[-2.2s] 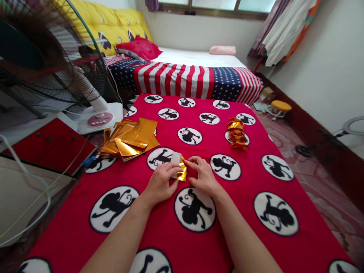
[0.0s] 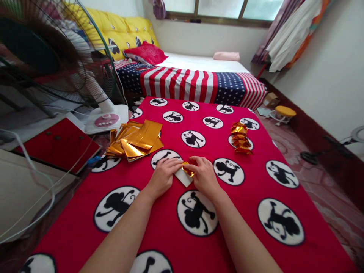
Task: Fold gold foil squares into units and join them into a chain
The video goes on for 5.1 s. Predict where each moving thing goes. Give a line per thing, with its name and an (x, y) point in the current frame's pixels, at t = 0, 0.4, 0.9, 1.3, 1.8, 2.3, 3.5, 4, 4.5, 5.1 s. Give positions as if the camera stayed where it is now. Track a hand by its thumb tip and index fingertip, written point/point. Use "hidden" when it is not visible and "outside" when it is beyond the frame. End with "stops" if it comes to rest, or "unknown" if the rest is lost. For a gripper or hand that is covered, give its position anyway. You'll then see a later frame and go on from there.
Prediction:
partly folded gold foil square: (185, 173) (184, 172) (184, 172) (187, 168) (190, 168) stops
left hand: (171, 171)/(187, 165) (171, 174)/(184, 169) (169, 174)/(181, 168) (172, 178)/(185, 174) (179, 178)/(188, 176) (182, 180)/(189, 176) (184, 182)/(187, 179) (184, 177)/(186, 179) stops
right hand: (194, 171)/(184, 167) (190, 175)/(187, 176) (190, 177)/(186, 177) (192, 177)/(185, 174) (193, 172)/(188, 172) (195, 184)/(190, 180) (192, 183)/(189, 184) (193, 178)/(192, 180) (193, 176)/(192, 177) (193, 174)/(194, 179)

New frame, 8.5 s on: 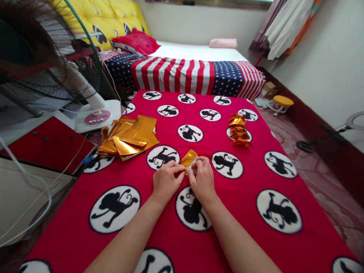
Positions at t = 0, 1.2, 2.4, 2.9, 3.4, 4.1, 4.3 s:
right hand: (191, 168)/(192, 168) (190, 169)/(192, 170) (193, 170)/(192, 173) (192, 170)/(191, 172) (195, 169)/(193, 169) (193, 167)/(194, 165) (201, 167)/(198, 164)

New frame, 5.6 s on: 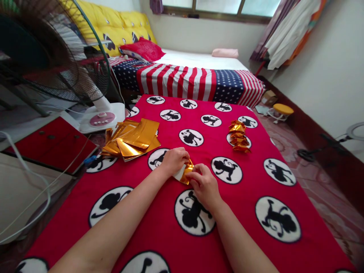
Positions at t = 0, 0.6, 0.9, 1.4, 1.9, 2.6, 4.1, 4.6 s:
left hand: (186, 158)/(188, 160) (185, 182)/(185, 180) (182, 179)/(181, 180) (182, 177)/(179, 180) (181, 176)/(178, 180) (181, 176)/(179, 179) (168, 171)/(177, 171) (171, 172)/(177, 172)

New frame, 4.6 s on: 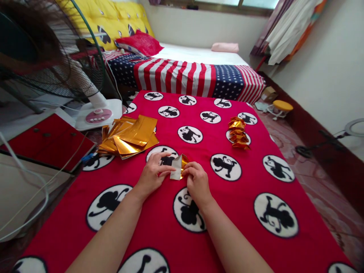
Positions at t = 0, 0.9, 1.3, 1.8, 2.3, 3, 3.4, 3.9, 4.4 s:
partly folded gold foil square: (180, 167) (180, 162) (181, 161) stops
left hand: (170, 170)/(175, 170) (174, 170)/(179, 169) (177, 170)/(180, 170) (178, 170)/(180, 171) (179, 167)/(178, 169) (179, 166)/(177, 168) (180, 166)/(178, 168) (180, 166)/(181, 166) (180, 166)/(182, 165)
right hand: (190, 175)/(182, 177) (190, 164)/(183, 166) (187, 165)/(183, 165) stops

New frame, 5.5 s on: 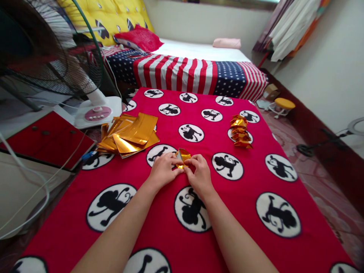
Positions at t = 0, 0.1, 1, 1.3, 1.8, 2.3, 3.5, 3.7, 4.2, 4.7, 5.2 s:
left hand: (181, 168)/(184, 164) (178, 165)/(185, 164) (170, 159)/(174, 153) (177, 161)/(183, 155) (179, 163)/(184, 163) (179, 164)/(184, 166) (182, 159)/(181, 162) (181, 159)/(181, 162) (182, 158)/(181, 161) (181, 160)/(179, 158) (180, 159)/(179, 159)
right hand: (186, 166)/(184, 164) (186, 166)/(184, 164) (197, 163)/(188, 164) (197, 163)/(189, 165) (196, 170)/(189, 169) (195, 168)/(190, 168) (198, 162)/(194, 163) (198, 162)/(196, 161) (198, 161)/(196, 161) (197, 161)/(196, 161) (194, 158)/(194, 158)

